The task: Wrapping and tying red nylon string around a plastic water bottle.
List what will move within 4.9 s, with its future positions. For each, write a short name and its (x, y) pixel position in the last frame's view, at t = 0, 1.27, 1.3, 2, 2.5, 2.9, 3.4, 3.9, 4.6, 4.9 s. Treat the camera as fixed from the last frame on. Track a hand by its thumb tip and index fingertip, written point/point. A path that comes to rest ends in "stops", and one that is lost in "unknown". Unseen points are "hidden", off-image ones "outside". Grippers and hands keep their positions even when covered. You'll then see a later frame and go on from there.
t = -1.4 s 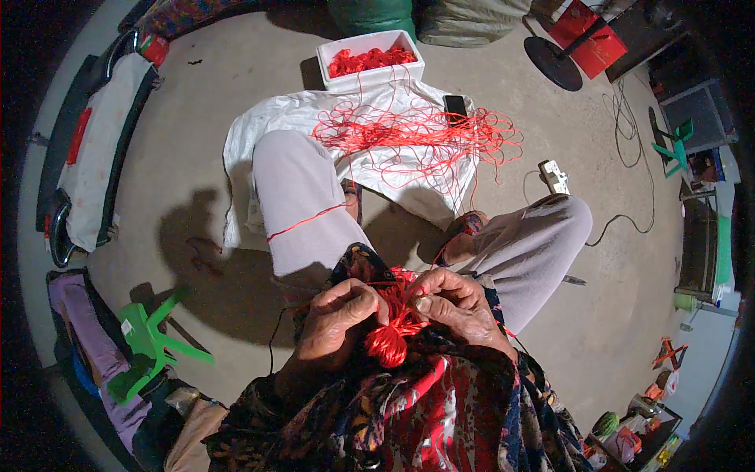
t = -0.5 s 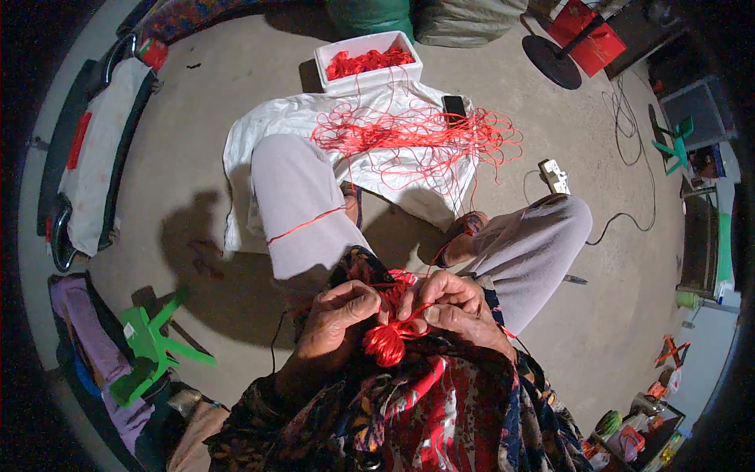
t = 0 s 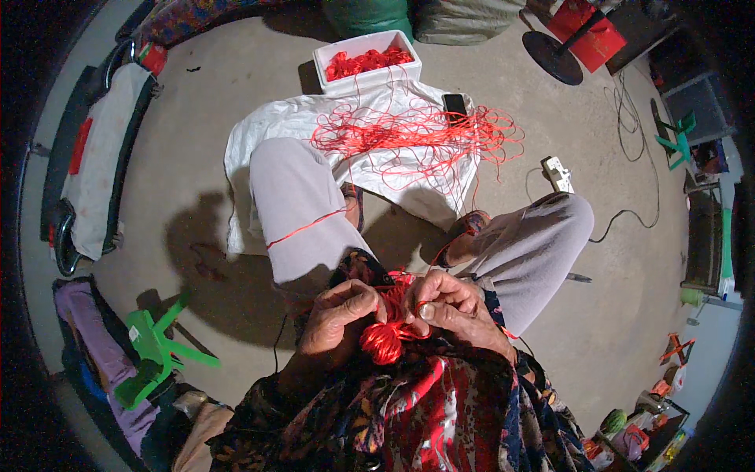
red nylon string bundle: (389, 323) (387, 331) (389, 330) (399, 336) (398, 334) (397, 335) (371, 298) (406, 260) (449, 225) (458, 223)
left hand: (370, 291)/(377, 305) (370, 299)/(373, 314) (375, 297)/(377, 312) (395, 324)/(396, 322) (379, 323)/(387, 310) (375, 319)/(377, 316) (360, 259)/(364, 258) (387, 221)/(389, 217) (433, 252)/(415, 207) (440, 248)/(424, 204)
right hand: (426, 309)/(422, 304) (416, 319)/(418, 317) (418, 318)/(419, 317) (426, 304)/(421, 299) (442, 304)/(433, 296) (436, 324)/(426, 312) (388, 327)/(387, 294) (412, 281)/(425, 255) (449, 266)/(467, 240) (493, 255)/(499, 242)

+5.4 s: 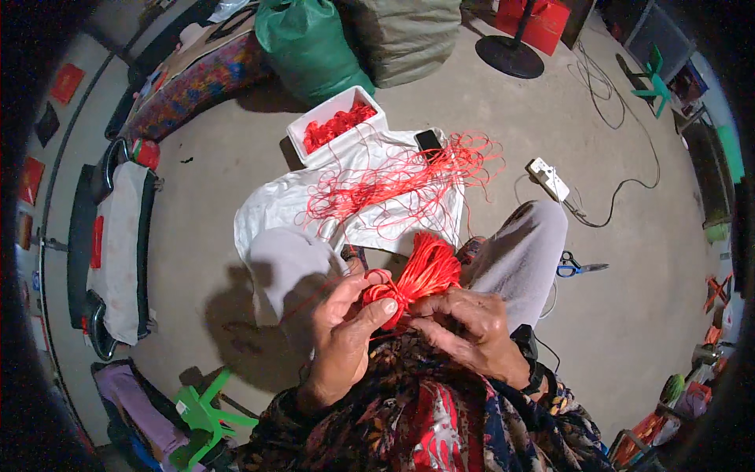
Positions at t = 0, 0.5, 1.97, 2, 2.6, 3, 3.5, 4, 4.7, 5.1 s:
red nylon string bundle: (410, 281) (401, 284) (394, 287) (395, 287) (379, 238) (372, 228) (385, 156) (343, 142) (361, 200) (357, 223)
left hand: (390, 304)/(382, 274) (380, 302)/(375, 279) (379, 302)/(379, 287) (379, 301)/(379, 287) (357, 255)/(357, 236) (350, 253)/(348, 231) (350, 172)/(351, 150) (312, 155)/(317, 142) (342, 225)/(340, 206) (346, 259)/(341, 238)
right hand: (420, 331)/(423, 311) (408, 321)/(410, 312) (427, 312)/(431, 303) (427, 310)/(431, 303) (434, 247)/(434, 243) (426, 237)/(429, 229) (415, 253)/(408, 232) (477, 201)/(471, 204) (410, 243)/(412, 224) (449, 215)/(455, 192)

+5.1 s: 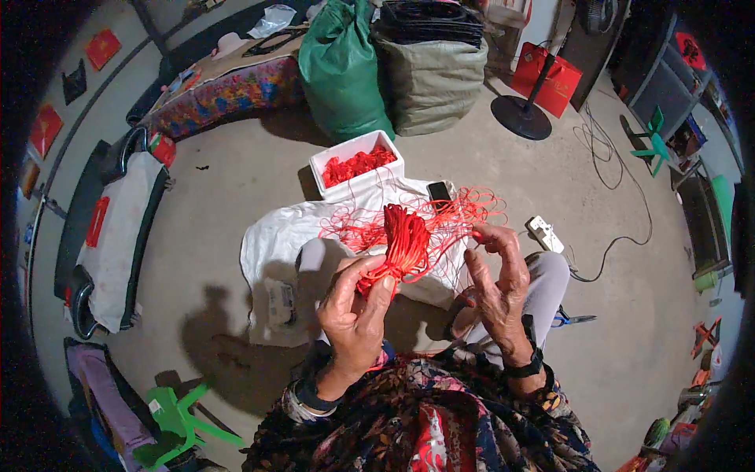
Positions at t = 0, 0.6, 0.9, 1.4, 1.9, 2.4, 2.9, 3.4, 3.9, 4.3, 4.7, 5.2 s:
red nylon string bundle: (398, 250) (414, 287) (404, 281) (401, 288) (377, 333) (358, 365) (361, 369) (356, 364) (362, 368) (378, 373) (376, 378) (376, 379)
left hand: (386, 279)/(383, 261) (379, 290)/(387, 277) (384, 300)/(384, 282) (384, 311)/(383, 294) (369, 339)/(370, 325) (351, 366)/(354, 362) (352, 365)/(356, 363) (327, 362)/(338, 362) (344, 356)/(351, 360) (379, 376)/(381, 377) (381, 379)/(382, 381) (388, 381)/(390, 379)
right hand: (472, 253)/(480, 235) (496, 276)/(508, 268) (437, 316)/(447, 293) (432, 318)/(438, 311) (403, 315)/(404, 312) (371, 338)/(369, 341) (374, 337)/(371, 340) (387, 348)/(384, 348) (393, 369)/(392, 366) (405, 380)/(404, 380) (385, 370)/(383, 369) (385, 369)/(387, 367)

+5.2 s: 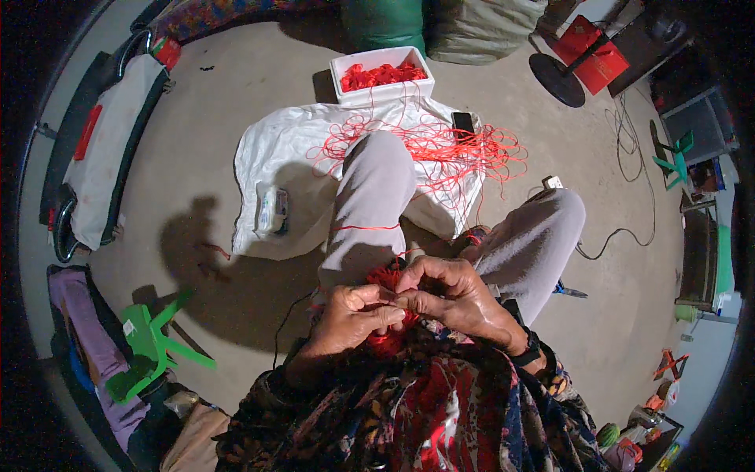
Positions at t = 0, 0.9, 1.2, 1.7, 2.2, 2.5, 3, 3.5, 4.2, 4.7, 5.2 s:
left hand: (400, 314)/(402, 311) (403, 317)/(402, 314) (398, 314)/(398, 314) (394, 314)/(396, 313) (393, 324)/(392, 317) (393, 331)/(389, 319) (400, 326)/(393, 321) (393, 327)/(390, 324) (391, 324)/(384, 319) stops
right hand: (405, 299)/(406, 297) (404, 291)/(407, 287) (413, 289)/(416, 283) (413, 324)/(409, 307) (420, 336)/(414, 331) (416, 344)/(410, 339) (417, 316)/(412, 311) (404, 321)/(396, 314) (404, 323)/(393, 317) stops

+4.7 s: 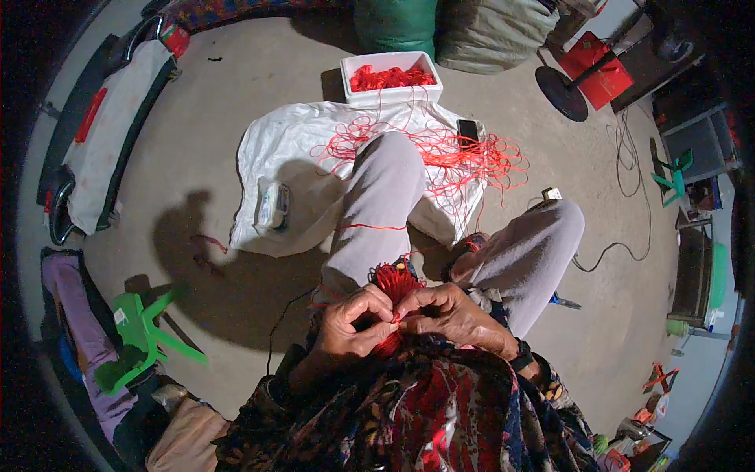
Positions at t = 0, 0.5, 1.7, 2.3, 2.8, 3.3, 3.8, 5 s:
red nylon string bundle: (393, 307) (391, 308) (398, 311) (402, 312) (403, 313) (407, 318) (413, 311) (486, 277)
left hand: (395, 324)/(388, 320) (395, 327)/(388, 322) (389, 316)/(390, 316) (393, 307)/(391, 306) (391, 307)/(390, 303) (395, 313)/(393, 311) (401, 305)/(398, 306) (486, 216)/(481, 212)
right hand: (407, 326)/(399, 320) (409, 328)/(398, 321) (423, 329)/(419, 321) (423, 332)/(428, 327) (426, 321)/(418, 319) (432, 335)/(418, 330) (433, 328)/(426, 322) (543, 307)/(540, 310)

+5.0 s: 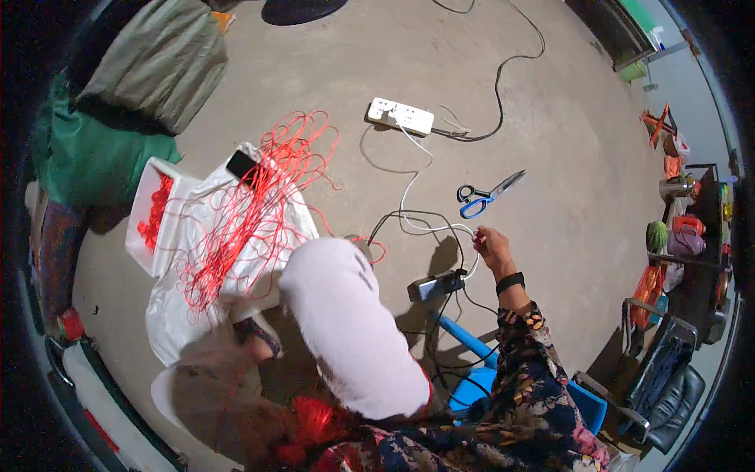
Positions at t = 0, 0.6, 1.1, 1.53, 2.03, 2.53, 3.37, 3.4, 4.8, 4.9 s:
red nylon string bundle: (309, 426) (311, 370) (312, 367) (326, 390) (204, 412) (163, 458) outside outside outside outside
scissors with blue and black handles: (488, 196) (492, 198) (501, 200) (486, 202) (490, 163) (257, 345) (259, 454) (262, 450) (208, 449) (210, 445)
left hand: (253, 373)/(254, 360) (337, 294)/(343, 290) (362, 286)/(371, 284) (303, 331)/(315, 321) (189, 409)/(191, 381) (143, 457)/(141, 434) unknown
right hand: (481, 227)/(481, 232) (477, 203)/(481, 212) (479, 203)/(484, 203) (490, 194)/(483, 202) (477, 199)/(474, 199) (323, 451)/(294, 387) outside/(316, 462) outside/(318, 458) outside/(252, 460) outside/(253, 452)

